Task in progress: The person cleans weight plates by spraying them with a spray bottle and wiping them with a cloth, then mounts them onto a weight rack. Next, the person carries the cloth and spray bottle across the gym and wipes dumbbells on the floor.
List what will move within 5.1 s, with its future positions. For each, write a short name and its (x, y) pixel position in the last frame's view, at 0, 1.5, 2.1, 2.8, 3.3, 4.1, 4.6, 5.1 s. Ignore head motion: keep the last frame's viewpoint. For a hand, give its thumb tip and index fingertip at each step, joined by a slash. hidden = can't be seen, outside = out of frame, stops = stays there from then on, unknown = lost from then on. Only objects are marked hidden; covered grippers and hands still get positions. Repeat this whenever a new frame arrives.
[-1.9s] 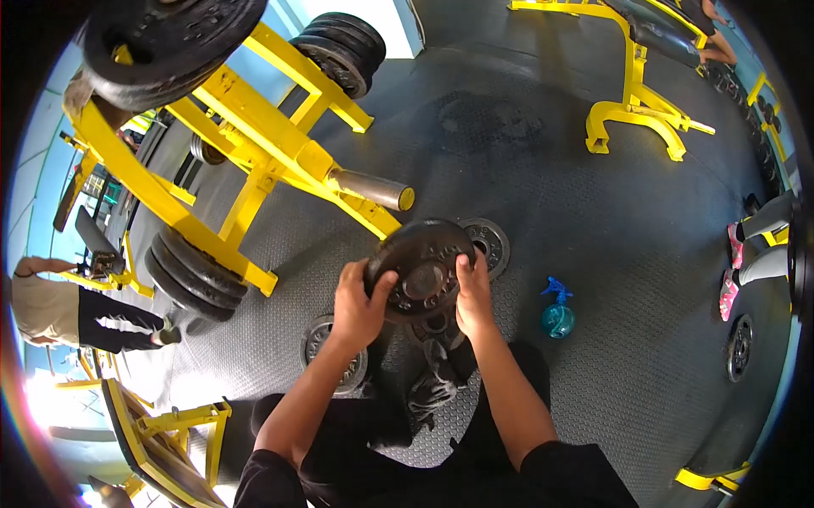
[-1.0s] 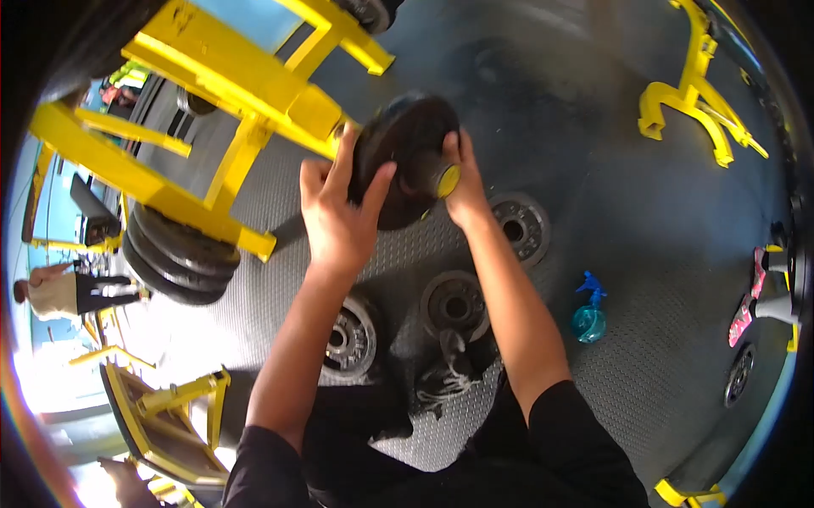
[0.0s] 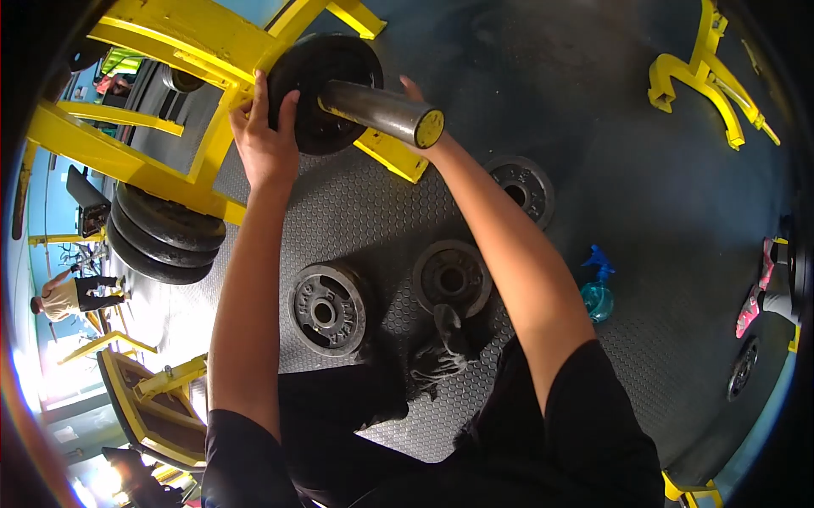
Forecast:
small black weight plate: (326, 94) (318, 113) stops
blue spray bottle: (596, 292) (568, 295) (518, 317) (447, 362) (456, 374) (456, 361) (548, 280) (567, 236)
left hand: (298, 98)/(263, 72) (382, 355)/(388, 295) (353, 319)/(352, 283) (359, 325)/(361, 292) (355, 329)/(359, 295) (373, 326)/(372, 292) (446, 359)/(433, 352) (457, 339)/(448, 341)
right hand: (385, 99)/(401, 84) (523, 324)/(525, 306) (524, 313)/(522, 302) (434, 333)/(441, 317) (447, 340)/(459, 332) (444, 328)/(453, 320) (556, 271)/(572, 262) (522, 324)/(535, 306)

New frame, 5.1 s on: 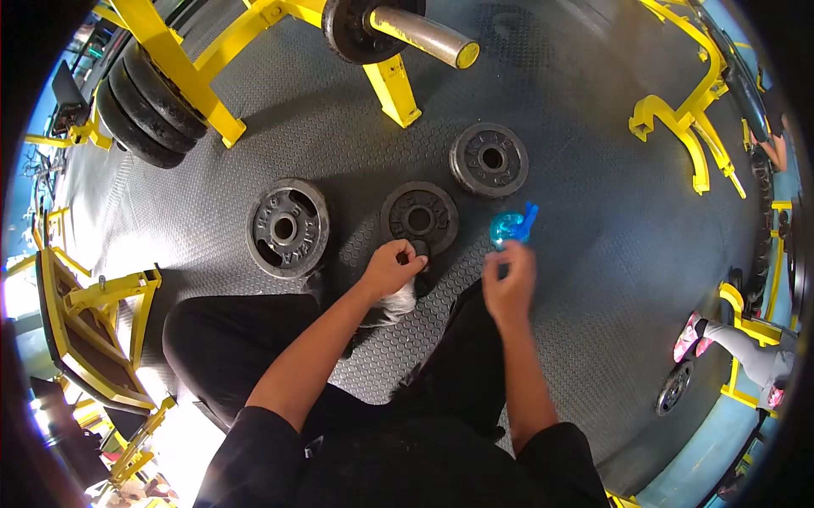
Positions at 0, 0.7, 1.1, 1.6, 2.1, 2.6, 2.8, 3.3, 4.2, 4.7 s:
gray and blue cloth: (396, 296) (407, 291) (435, 255) (438, 225) (434, 232) (443, 207) (448, 217) (449, 256) (400, 274) (481, 235)
left hand: (422, 268)/(412, 269) (419, 240)/(421, 232) (410, 236)/(405, 229) (374, 147)/(377, 137) (328, 148)/(338, 132) (318, 167)/(326, 150) (313, 167)/(323, 150) (312, 193)/(322, 167) (358, 206)/(366, 190) (424, 259)/(435, 216)
right hand: (490, 259)/(504, 243) (409, 257)/(424, 246) (431, 244)/(454, 231) (376, 228)/(383, 203) (432, 267)/(419, 246) (389, 203)/(387, 184) (423, 206)/(429, 179) (385, 262)/(382, 237) (397, 256)/(403, 262) (543, 251)/(509, 218)

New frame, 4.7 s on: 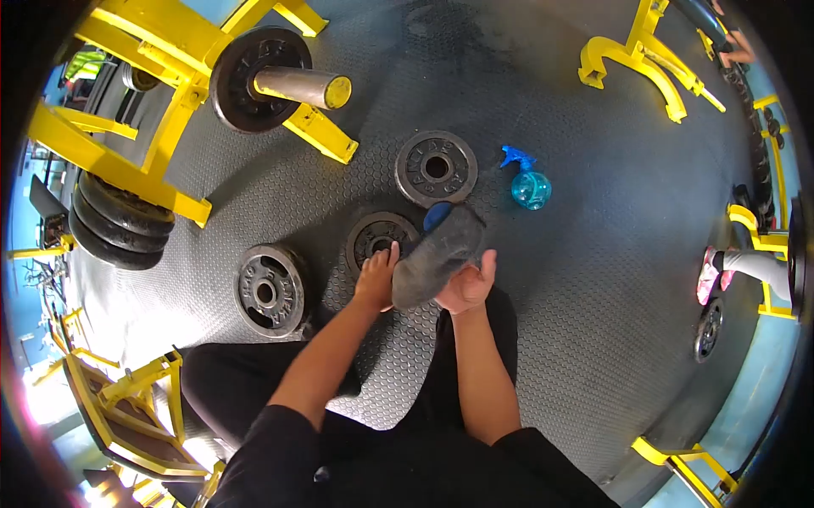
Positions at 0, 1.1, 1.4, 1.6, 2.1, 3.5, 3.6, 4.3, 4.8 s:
small black weight plate: (383, 245) (325, 278) (290, 332) (285, 328) (265, 333) (324, 279) (338, 250) (328, 94) (301, 82)
gray and blue cloth: (436, 254) (331, 306) (292, 270) (355, 268) (331, 270) (405, 308) stops
left hand: (397, 288)/(394, 244) (291, 256)/(321, 257) (254, 297)/(291, 284) (240, 311)/(287, 296) (228, 320)/(274, 302) (299, 283)/(320, 267) (318, 270)/(329, 246) (292, 95)/(277, 73) (259, 120)/(240, 80)
right hand: (500, 254)/(452, 232) (306, 355)/(310, 312) (263, 314)/(281, 259) (325, 279)/(324, 271) (277, 324)/(287, 281) (360, 260)/(330, 259) (374, 239)/(351, 229) (376, 76)/(366, 76) (309, 113)/(343, 82)

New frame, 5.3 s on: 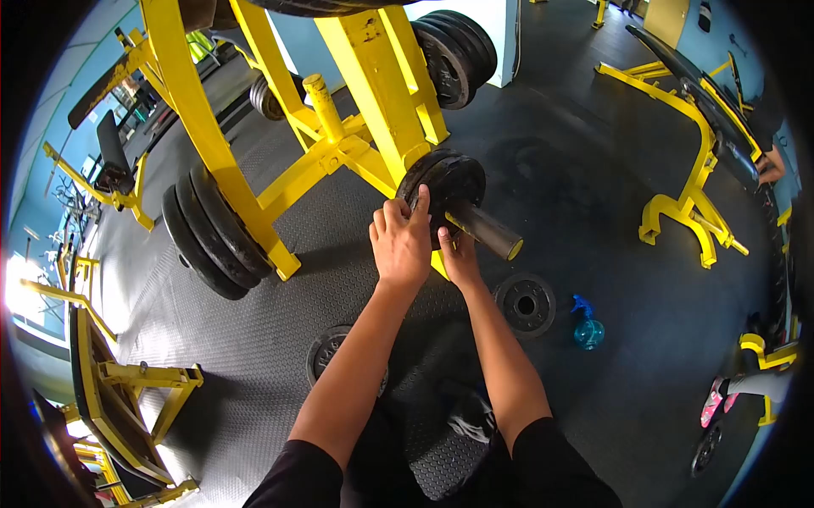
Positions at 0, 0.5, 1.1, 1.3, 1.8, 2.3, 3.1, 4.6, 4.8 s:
small black weight plate: (525, 305) (525, 305) (524, 304) (522, 305) (460, 352) (447, 376) (428, 381) stops
blue spray bottle: (588, 329) (588, 329) (588, 329) (588, 329) (588, 329) (588, 329) (588, 329) (453, 392) (478, 417)
gray and blue cloth: (468, 414) (468, 414) (468, 414) (468, 414) (468, 414) (468, 414) (429, 443) (439, 435) (439, 435)
left hand: (426, 222)/(424, 191) (439, 255)/(432, 226) (449, 362)/(445, 341) (441, 364)/(438, 343) (430, 352)/(428, 327) (418, 360)/(416, 336) (439, 370)/(440, 346) (444, 409)/(433, 385) (466, 440)/(466, 418)
right hand: (439, 231)/(457, 207) (474, 331)/(494, 299) (502, 334)/(514, 290) (505, 336)/(512, 292) (452, 390)/(435, 358) (439, 401)/(441, 376) (425, 431)/(437, 419) (430, 441)/(451, 412) (436, 438)/(443, 416)

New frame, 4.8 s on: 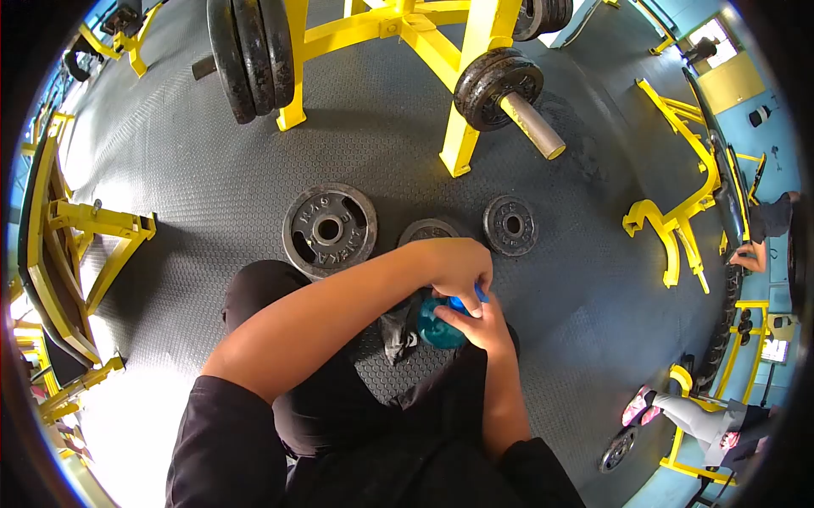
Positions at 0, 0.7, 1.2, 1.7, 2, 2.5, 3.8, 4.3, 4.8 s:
blue spray bottle: (445, 321) (429, 334) (430, 335) (438, 331) (443, 324) (436, 317) (503, 293) stops
gray and blue cloth: (399, 333) (399, 333) (399, 333) (399, 333) (399, 333) (399, 333) (449, 252) (466, 258) (441, 260)
left hand: (480, 314)/(476, 294) (480, 208)/(477, 194) (474, 206)/(472, 189) (471, 206)/(469, 190) (471, 207)/(468, 191) (465, 206)/(462, 189) (429, 274)/(434, 250) (472, 260)/(466, 244) (460, 239)/(458, 208)
right hand: (439, 310)/(448, 288) (417, 311)/(428, 292) (420, 313)/(425, 297) (432, 307)/(436, 298) (444, 297)/(450, 290) (435, 293)/(448, 282) (456, 264)/(460, 253) (505, 270)/(519, 262) (432, 273)/(442, 254)

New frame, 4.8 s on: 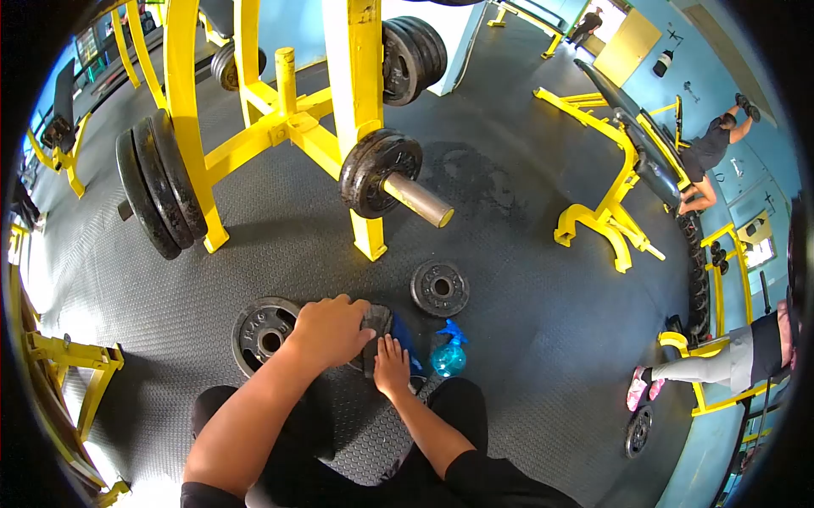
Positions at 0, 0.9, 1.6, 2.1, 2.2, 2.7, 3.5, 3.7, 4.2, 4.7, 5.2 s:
small black weight plate: (365, 349) (365, 349) (365, 349) (365, 349) (365, 349) (365, 349) (365, 349) (365, 349) (370, 336) (377, 337) (389, 347)
gray and blue cloth: (387, 338) (390, 364) (388, 342) (406, 337) (401, 327) (398, 349) (388, 345) (389, 347) (387, 366) (413, 388) (422, 374)
left hand: (369, 335)/(362, 306) (351, 321)/(342, 297) (340, 319)/(334, 296) (354, 307)/(346, 283) (352, 311)/(345, 287) (363, 313)/(355, 292) (370, 322)/(364, 300) (363, 357)/(358, 337) (373, 381)/(371, 338) (361, 381)/(387, 339) (402, 354)/(395, 338)
right hand: (375, 357)/(380, 337) (337, 369)/(335, 348) (348, 342)/(347, 325) (384, 348)/(402, 332) (381, 331)/(397, 315) (332, 346)/(336, 321) (372, 371)/(391, 336) (393, 343)/(427, 330) (409, 374)/(413, 375) (453, 386)/(448, 390) (436, 397)/(439, 389)

